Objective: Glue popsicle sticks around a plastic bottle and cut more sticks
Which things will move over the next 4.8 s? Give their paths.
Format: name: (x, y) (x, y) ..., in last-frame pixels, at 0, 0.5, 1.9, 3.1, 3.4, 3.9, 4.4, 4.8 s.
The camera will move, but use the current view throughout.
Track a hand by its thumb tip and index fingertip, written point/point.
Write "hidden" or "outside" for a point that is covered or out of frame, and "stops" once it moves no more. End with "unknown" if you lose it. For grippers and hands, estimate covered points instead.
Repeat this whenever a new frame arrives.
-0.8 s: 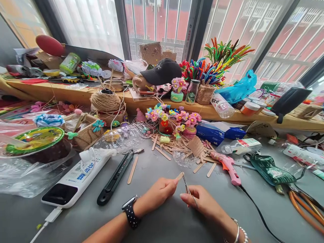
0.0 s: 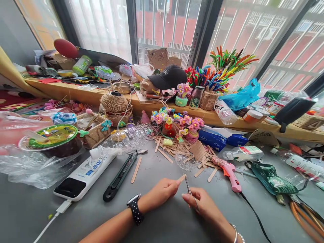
left hand: (180, 181)/(171, 195) (182, 182)/(170, 195) (181, 182)/(170, 195) (181, 179)/(170, 192) (181, 179)/(170, 192) (181, 178)/(169, 190) (179, 176)/(176, 191) (180, 177)/(186, 173)

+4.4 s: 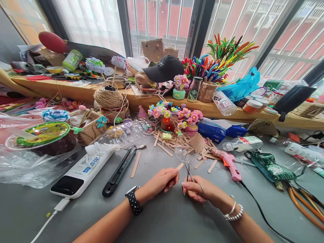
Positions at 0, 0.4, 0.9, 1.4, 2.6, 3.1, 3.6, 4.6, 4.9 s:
wooden popsicle stick: (179, 167) (180, 168) (175, 165) (180, 180) (178, 184) (171, 159) (177, 166) stops
small metal scissors: (189, 177) (192, 179) (195, 175) (189, 183) (185, 196) (191, 170) (187, 180) stops
left hand: (179, 169)/(176, 183) (180, 169)/(186, 166) (180, 169)/(184, 172) (186, 184)/(192, 191) (183, 189)/(189, 201) (174, 162)/(177, 170) (177, 165)/(179, 178) (178, 166)/(179, 176) (178, 168)/(178, 178)
right hand: (182, 183)/(185, 193) (184, 191)/(187, 193) (186, 186)/(184, 186) (185, 198)/(178, 197) (188, 222)/(178, 208) (188, 178)/(187, 188) (185, 186)/(190, 196) (181, 189)/(194, 193) (181, 190)/(194, 193)

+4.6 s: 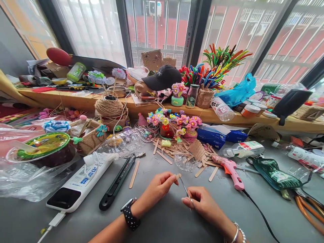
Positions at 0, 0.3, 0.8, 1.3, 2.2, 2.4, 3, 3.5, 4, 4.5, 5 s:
right hand: (181, 201)/(195, 204) (181, 201)/(194, 205) (181, 199)/(193, 207) (181, 198)/(192, 207) (184, 199)/(195, 208) (187, 201)/(197, 209) (184, 201)/(192, 213) stops

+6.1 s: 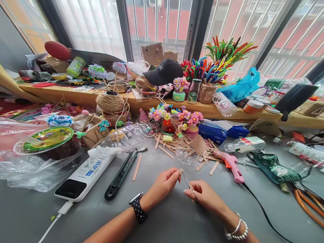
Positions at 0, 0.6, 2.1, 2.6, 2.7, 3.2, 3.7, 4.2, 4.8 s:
left hand: (180, 171)/(180, 182) (181, 171)/(180, 182) (181, 171)/(180, 182) (181, 171)/(181, 182) (181, 172)/(181, 182) (182, 173)/(180, 184) (177, 169)/(180, 174) (178, 169)/(179, 177) (178, 171)/(176, 183)
right hand: (183, 189)/(195, 198) (182, 188)/(193, 198) (181, 191)/(194, 197) (182, 191)/(190, 200) (183, 192)/(188, 201) (190, 196)/(186, 200) (189, 187)/(189, 197) (186, 194)/(189, 200) (184, 194)/(193, 198)

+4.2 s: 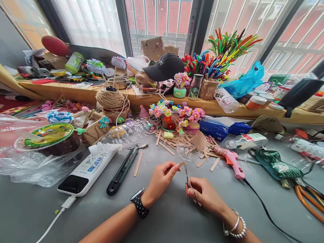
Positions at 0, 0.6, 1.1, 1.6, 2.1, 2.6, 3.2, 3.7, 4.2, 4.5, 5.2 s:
left hand: (179, 165)/(180, 173) (179, 168)/(176, 179) (180, 168)/(176, 178) (180, 169)/(176, 180) (180, 170)/(176, 180) (180, 169)/(174, 180) (180, 170)/(173, 180) (181, 172)/(180, 167) stops
right hand: (187, 190)/(190, 196) (184, 190)/(194, 194) (186, 188)/(192, 194) (185, 188)/(195, 194) (184, 187)/(194, 195) (183, 186)/(191, 194) (182, 185)/(191, 192) (183, 183)/(193, 189) (184, 184)/(188, 191) (184, 185)/(194, 190) (186, 184)/(192, 194)

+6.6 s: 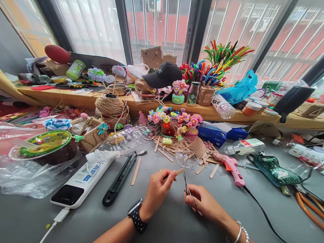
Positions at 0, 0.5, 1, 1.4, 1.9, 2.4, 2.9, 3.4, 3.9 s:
wooden popsicle stick: (178, 173) (178, 176) (179, 174) (179, 175) (182, 175) stops
left hand: (175, 173)/(176, 183) (177, 176)/(173, 188) (178, 176)/(178, 181) (179, 177)/(178, 189) (181, 177)/(177, 190) (183, 180)/(178, 191) (183, 180)/(177, 190) stops
right hand: (186, 198)/(188, 203) (185, 196)/(194, 202) (183, 192)/(194, 199) (184, 191)/(192, 199) (185, 192)/(195, 198) (186, 194)/(196, 201) (186, 194)/(197, 199) (186, 192)/(197, 196) (185, 191)/(194, 198)

